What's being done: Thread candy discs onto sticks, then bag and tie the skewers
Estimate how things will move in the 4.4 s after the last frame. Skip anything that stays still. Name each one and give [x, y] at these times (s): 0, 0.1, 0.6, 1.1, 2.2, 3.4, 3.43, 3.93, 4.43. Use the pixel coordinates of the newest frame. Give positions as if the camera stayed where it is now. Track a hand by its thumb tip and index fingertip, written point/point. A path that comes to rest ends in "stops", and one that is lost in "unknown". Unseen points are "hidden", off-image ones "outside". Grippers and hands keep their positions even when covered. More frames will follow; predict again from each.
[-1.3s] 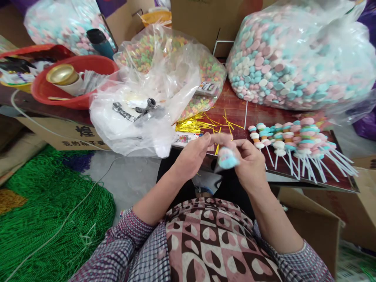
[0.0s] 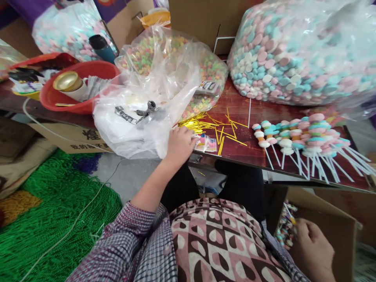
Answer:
pink-topped candy skewer: [260, 136] [260, 136] [260, 136] [260, 136] [260, 136] [260, 137] [259, 137] [266, 152] [259, 158]
clear printed candy wrapper: [203, 143] [203, 143] [205, 143] [203, 142] [226, 156] [218, 142] [217, 142] [218, 144] [221, 150]
left hand: [198, 137]/[196, 136] [193, 136]/[189, 135] [200, 129]/[200, 131] [196, 130]/[194, 135] [224, 148]/[219, 152] [206, 137]/[205, 149] [206, 138]/[205, 150] [206, 139]/[203, 151] [208, 142]/[204, 152]
right hand: [299, 218]/[296, 222] [292, 223]/[295, 228] [264, 176]/[260, 171] [231, 158]/[227, 156] [234, 151]/[236, 155] [265, 152]/[263, 155] [266, 152]/[263, 155] [285, 165]/[281, 165] [284, 171]/[280, 171]

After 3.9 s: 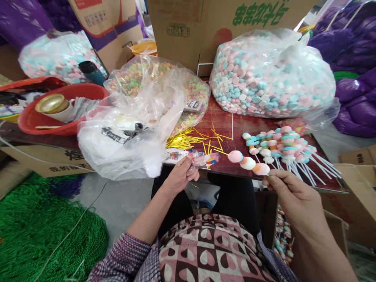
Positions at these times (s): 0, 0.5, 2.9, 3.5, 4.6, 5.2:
pink-topped candy skewer: [249, 164] [244, 170] [243, 157] [240, 166] [234, 175] [231, 181]
clear printed candy wrapper: [206, 159] [209, 164] [193, 157] [207, 162] [215, 170] [218, 175]
left hand: [193, 156]/[192, 166] [195, 158]/[193, 168] [187, 151]/[187, 161] [197, 155]/[199, 160] [207, 161]/[209, 164] [212, 163]/[213, 168]
right hand: [267, 175]/[264, 175] [267, 181]/[264, 181] [263, 175]/[258, 175] [265, 176]/[261, 176] [260, 184]/[258, 186] [253, 189]/[253, 191]

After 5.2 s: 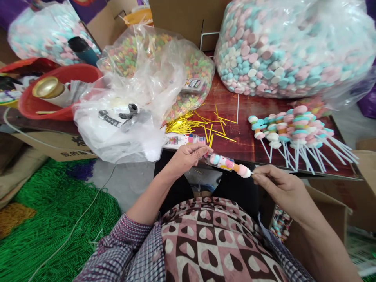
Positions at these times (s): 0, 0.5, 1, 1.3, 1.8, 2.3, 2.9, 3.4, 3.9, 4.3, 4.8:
pink-topped candy skewer: [230, 165] [228, 155] [220, 154] [219, 144] [212, 134] [210, 136] [218, 131] [222, 136] [227, 150] [224, 144] [227, 155]
clear printed candy wrapper: [217, 160] [220, 150] [216, 150] [213, 132] [210, 131] [210, 136] [218, 132] [222, 136] [228, 149] [224, 144] [227, 155]
left hand: [210, 148]/[213, 153] [204, 141]/[216, 140] [208, 143]/[213, 134] [211, 130]/[217, 109] [224, 136]/[226, 133] [224, 150]/[220, 156] [220, 150]/[222, 154] [220, 155]/[219, 165] [223, 160]/[224, 168] [223, 158]/[219, 165] [223, 164]/[220, 167]
right hand: [253, 174]/[253, 176] [243, 167]/[239, 173] [235, 164]/[232, 171] [232, 161]/[226, 170] [219, 166]/[215, 171] [225, 164]/[224, 153] [225, 162]/[220, 156] [230, 155]/[229, 148] [228, 147]/[228, 143] [217, 157]/[213, 148] [237, 142]/[240, 136]

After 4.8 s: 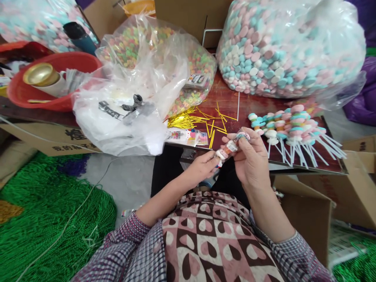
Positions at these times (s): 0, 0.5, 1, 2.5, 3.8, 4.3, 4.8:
pink-topped candy skewer: [230, 148] [229, 148] [230, 152] [200, 127] [205, 123] [210, 124] [211, 125]
clear printed candy wrapper: [230, 148] [229, 148] [228, 154] [200, 127] [205, 123] [210, 124] [211, 125]
gold twist tie: hidden hidden hidden [218, 129] [201, 135] [205, 140] [206, 141]
left hand: [225, 156]/[221, 161] [222, 153]/[222, 161] [214, 161]/[214, 170] [201, 140]/[199, 147] [206, 139]/[201, 144] unknown
right hand: [240, 136]/[242, 130] [245, 135]/[241, 133] [252, 130]/[249, 133] [219, 127]/[215, 125] [208, 138]/[206, 140] [207, 143]/[204, 141] [210, 142]/[207, 142]

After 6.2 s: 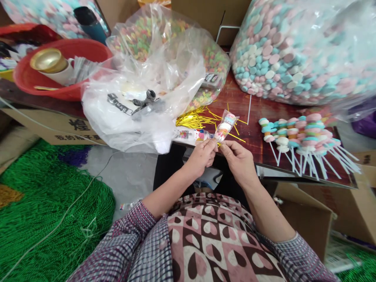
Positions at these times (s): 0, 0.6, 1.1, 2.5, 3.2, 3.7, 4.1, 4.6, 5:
pink-topped candy skewer: [224, 128] [231, 129] [210, 136] hidden hidden hidden hidden hidden hidden
clear printed candy wrapper: [224, 128] [231, 129] [210, 136] hidden hidden hidden hidden hidden hidden
gold twist tie: [219, 143] [222, 147] [212, 155] hidden hidden hidden hidden hidden hidden
clear printed candy wrapper: hidden hidden hidden [202, 139] [226, 143] [233, 154] [231, 159] [229, 157] [228, 144]
left hand: [220, 136]/[215, 149] [226, 139]/[230, 132] [194, 117]/[212, 149] [193, 134]/[190, 132] [226, 143]/[220, 146] [230, 156]/[222, 158] [228, 153]/[221, 163] [226, 150]/[217, 158] [222, 137]/[211, 146]
right hand: [221, 145]/[218, 146] [222, 150]/[224, 156] [219, 150]/[220, 159] unknown

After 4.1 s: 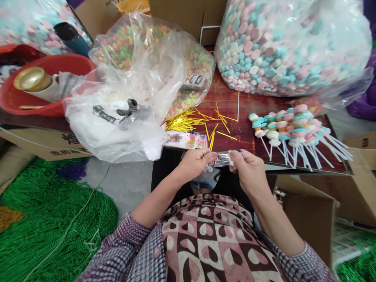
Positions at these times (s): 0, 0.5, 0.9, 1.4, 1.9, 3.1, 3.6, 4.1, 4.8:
clear printed candy wrapper: [223, 159] [221, 158] [218, 145] [205, 139] [207, 143] [215, 160] [216, 165] [209, 138] [202, 131]
blue and white candy skewer: [257, 125] [257, 125] [257, 125] [252, 124] [244, 143] [243, 163] [229, 169] [223, 149] [213, 146]
left hand: [218, 154]/[212, 165] [216, 151]/[209, 159] [209, 139]/[201, 149] [193, 135]/[192, 148] [193, 139]/[197, 151] [205, 151]/[209, 160] [208, 152]/[215, 153] [184, 139]/[207, 120] [208, 127]/[214, 129]
right hand: [230, 150]/[231, 162] [232, 149]/[231, 166] [253, 138]/[250, 139] [261, 141]/[259, 144] [265, 160]/[259, 158] [273, 166]/[266, 167] [256, 175]/[253, 179] [239, 167]/[231, 167] [226, 164]/[219, 167]

